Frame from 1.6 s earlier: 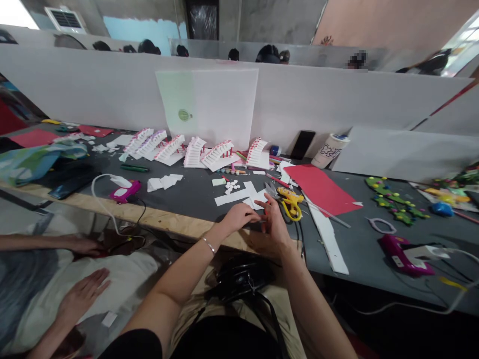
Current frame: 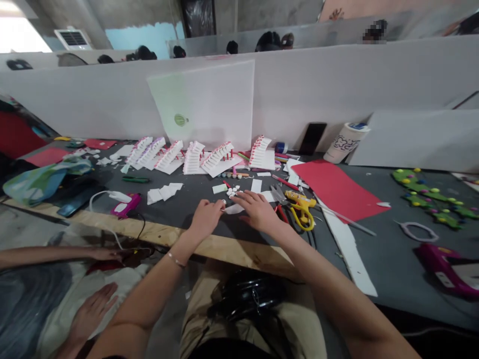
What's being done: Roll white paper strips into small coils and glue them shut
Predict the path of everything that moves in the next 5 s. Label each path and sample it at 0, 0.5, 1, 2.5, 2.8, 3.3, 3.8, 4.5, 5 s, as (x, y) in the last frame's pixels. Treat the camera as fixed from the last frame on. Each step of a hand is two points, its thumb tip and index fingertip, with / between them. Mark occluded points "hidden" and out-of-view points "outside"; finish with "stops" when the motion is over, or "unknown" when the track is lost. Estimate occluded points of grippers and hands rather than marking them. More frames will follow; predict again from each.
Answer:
white paper strip: (234, 208) (239, 208) (240, 223) (252, 231) (258, 230) stops
scissors with red and yellow handles: (290, 209) (285, 210) (335, 219) (368, 240) stops
left hand: (221, 210)/(223, 212) (229, 209)/(230, 211) (234, 227)/(236, 221) (236, 234)/(237, 235) (233, 231)/(233, 233) (246, 234)/(245, 233) (235, 228)/(233, 231) (236, 227)/(231, 231) (238, 230)/(241, 233)
right hand: (246, 215)/(236, 199) (286, 220)/(290, 208) (334, 231)/(348, 223) (273, 240)/(267, 239) (277, 237)/(275, 240) (273, 235)/(272, 239) (278, 233)/(278, 237) (277, 230)/(281, 238) (277, 232)/(276, 235)

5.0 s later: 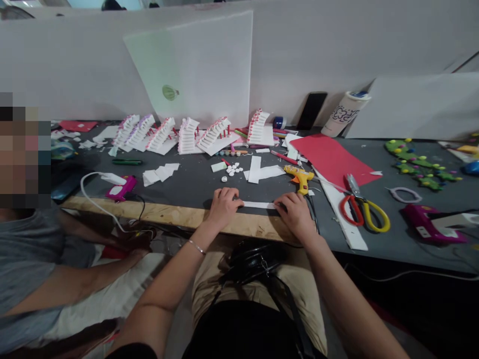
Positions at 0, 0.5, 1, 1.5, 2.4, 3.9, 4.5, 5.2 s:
left hand: (238, 205)/(241, 207) (241, 203)/(237, 207) (245, 203)/(242, 206) (243, 197)/(245, 198) (238, 204)/(237, 205) (236, 201)/(232, 207) stops

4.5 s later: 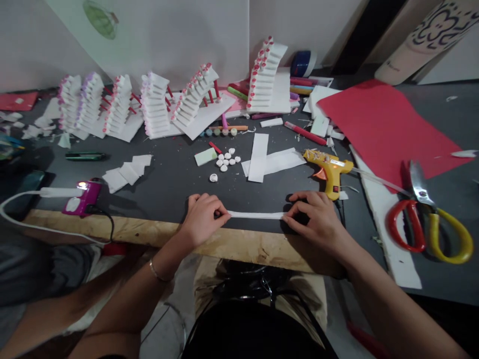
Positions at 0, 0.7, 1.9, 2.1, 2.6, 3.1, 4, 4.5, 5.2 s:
white paper strip: (256, 215) (256, 215) (263, 214) (265, 214) (263, 213) (267, 214) (270, 213) (266, 207) (259, 214)
left hand: (228, 215)/(224, 219) (227, 214)/(223, 217) (237, 212)/(248, 214) (236, 213)/(262, 218) (238, 212)/(265, 215) (260, 220)/(258, 218) (266, 216)/(261, 216) (248, 208)/(252, 206) (241, 214)/(239, 215)
right hand: (285, 214)/(289, 220) (285, 213)/(290, 218) (284, 214)/(283, 218) (285, 212)/(284, 217) (282, 227)/(271, 220) (280, 216)/(280, 219) (275, 216)/(275, 214) (287, 212)/(279, 212) (295, 221)/(280, 218)

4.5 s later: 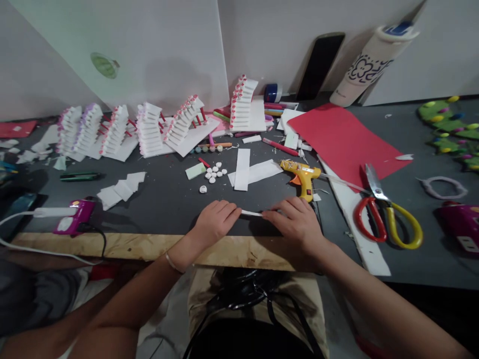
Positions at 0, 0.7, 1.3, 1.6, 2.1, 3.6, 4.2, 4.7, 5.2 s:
white paper strip: (251, 213) (247, 220) (251, 222) (252, 223) (252, 221) (266, 219) (260, 221) (268, 190) (279, 175)
left hand: (236, 215)/(239, 213) (230, 221)/(229, 223) (230, 220)/(232, 222) (236, 225)/(231, 226) (235, 215)/(232, 221) (239, 221)/(251, 223) (249, 219)/(253, 216) (247, 199)/(249, 203) (253, 182)/(257, 185)
right hand: (270, 216)/(264, 217) (279, 225)/(266, 223) (277, 228)/(271, 227) (280, 229)/(270, 227) (273, 221)/(274, 225) (287, 223)/(286, 235) (284, 232)/(282, 238) (285, 191)/(285, 186) (255, 181)/(254, 181)

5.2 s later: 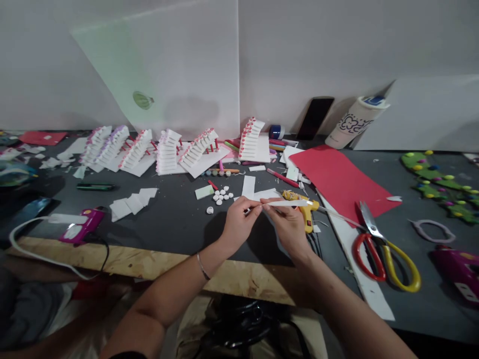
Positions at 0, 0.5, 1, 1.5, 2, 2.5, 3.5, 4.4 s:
white paper strip: (284, 203) (288, 203) (290, 200) (299, 199) (297, 201) (299, 204) (292, 197) (267, 203)
left hand: (261, 208)/(264, 210) (260, 212)/(258, 212) (265, 210)/(258, 209) (267, 214)/(266, 208) (266, 216)/(264, 210) (263, 218)/(264, 219) (274, 225)/(270, 226) (256, 204)/(249, 208)
right hand: (263, 207)/(262, 206) (277, 203)/(273, 203) (280, 202)/(276, 203) (287, 200)/(283, 201) (283, 201)/(278, 203) (281, 205)/(277, 206) (281, 199)/(278, 202) (261, 218)/(255, 221)

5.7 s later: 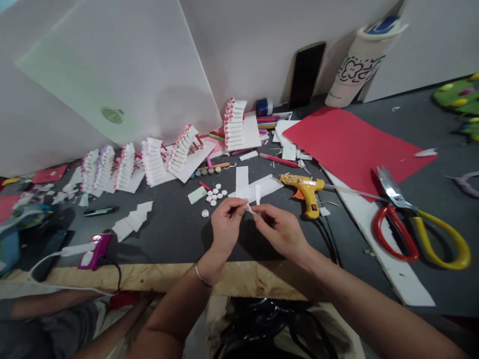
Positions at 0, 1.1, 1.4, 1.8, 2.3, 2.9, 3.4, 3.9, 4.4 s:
left hand: (247, 204)/(247, 205) (250, 208)/(252, 208) (252, 208)/(252, 202) (249, 206)/(250, 206) (251, 209)/(253, 207) (255, 210)/(254, 206) (252, 206)/(252, 207) (256, 212)/(251, 212) (252, 210)/(254, 208)

